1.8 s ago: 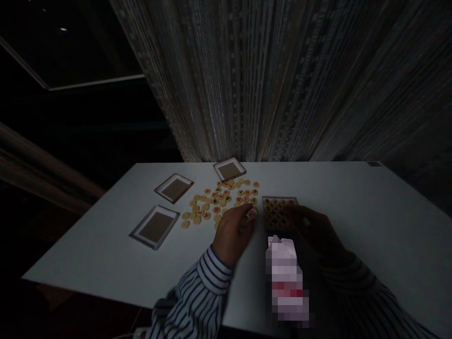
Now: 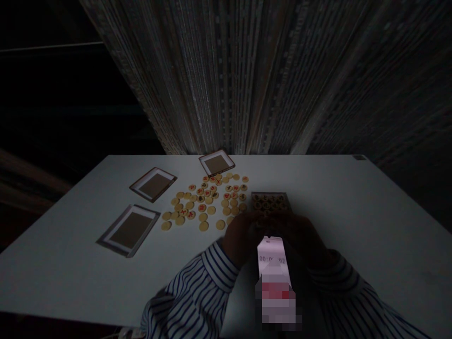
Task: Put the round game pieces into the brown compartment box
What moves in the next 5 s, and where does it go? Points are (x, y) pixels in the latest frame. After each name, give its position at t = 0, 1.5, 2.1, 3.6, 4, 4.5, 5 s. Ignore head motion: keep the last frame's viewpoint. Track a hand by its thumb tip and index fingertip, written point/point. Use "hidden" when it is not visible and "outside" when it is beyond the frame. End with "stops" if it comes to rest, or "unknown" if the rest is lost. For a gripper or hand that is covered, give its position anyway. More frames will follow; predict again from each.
left hand: (263, 227)/(262, 216) (257, 223)/(260, 217) (259, 220)/(262, 217) (254, 218)/(256, 215) stops

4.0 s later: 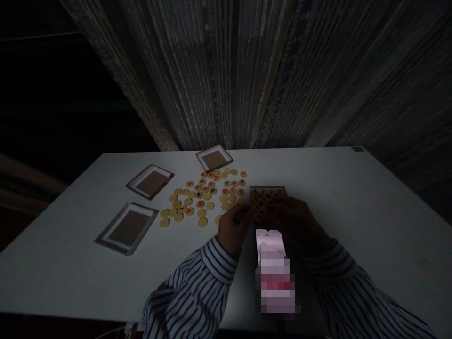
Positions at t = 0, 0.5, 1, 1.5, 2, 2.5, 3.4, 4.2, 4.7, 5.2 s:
right hand: (269, 216)/(266, 210) (269, 218)/(266, 212) (270, 217)/(266, 211) (270, 217)/(267, 210) (269, 217)/(267, 212) (270, 217)/(268, 213) (270, 218)/(268, 212) (274, 212)/(271, 212) (282, 204)/(276, 205) (288, 200)/(281, 196)

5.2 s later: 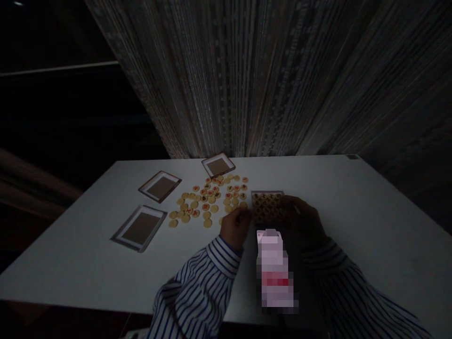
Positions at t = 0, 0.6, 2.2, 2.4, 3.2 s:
left hand: (249, 214)/(251, 214) (239, 217)/(241, 212) (192, 217)/(196, 211) stops

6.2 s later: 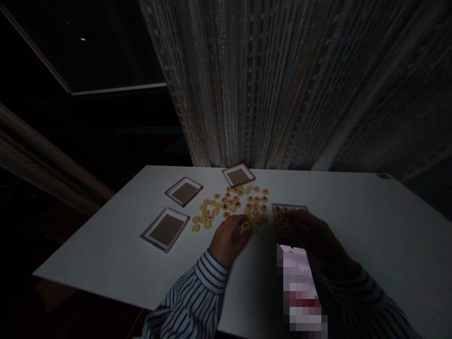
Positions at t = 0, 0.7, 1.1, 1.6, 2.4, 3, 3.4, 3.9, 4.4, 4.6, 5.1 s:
round wooden game piece with red character: (245, 226) (257, 227) (262, 225) (268, 224) (267, 227) (271, 230) (273, 231) hidden hidden hidden hidden
left hand: (247, 230)/(248, 219) (258, 231)/(260, 221) (263, 230)/(265, 219) (273, 223)/(275, 212) (274, 227)/(275, 219) (281, 231)/(280, 223) (283, 232)/(280, 224) (278, 225)/(278, 222) (279, 228)/(278, 224) (279, 228)/(279, 224) (272, 225)/(272, 221)

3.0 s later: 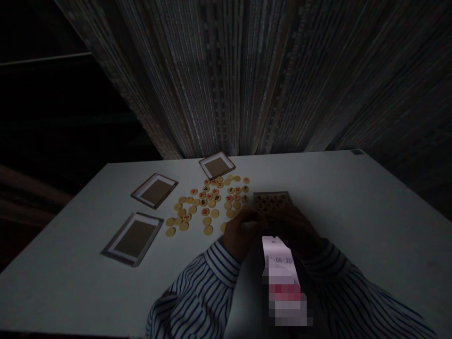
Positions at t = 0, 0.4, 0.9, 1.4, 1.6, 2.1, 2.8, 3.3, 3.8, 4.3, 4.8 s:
left hand: (260, 224)/(259, 216) (262, 225)/(260, 216) (257, 219)/(257, 214) (259, 221)/(258, 217) (258, 221)/(259, 217) (251, 218)/(252, 213) stops

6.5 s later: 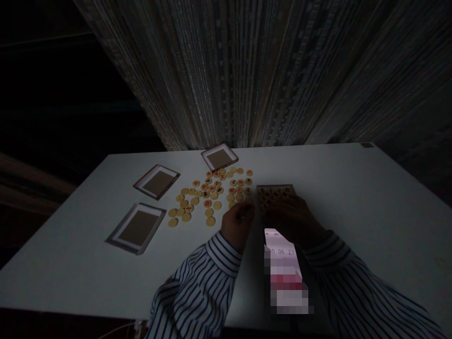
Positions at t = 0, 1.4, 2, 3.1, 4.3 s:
left hand: (253, 210)/(255, 206) (253, 213)/(255, 210) (252, 213)/(254, 209) (204, 191)/(206, 184) (203, 187)/(205, 179)
right hand: (271, 217)/(266, 214) (280, 206)/(275, 206) (283, 206)/(276, 206) (243, 189)/(239, 189) (217, 182)/(218, 185)

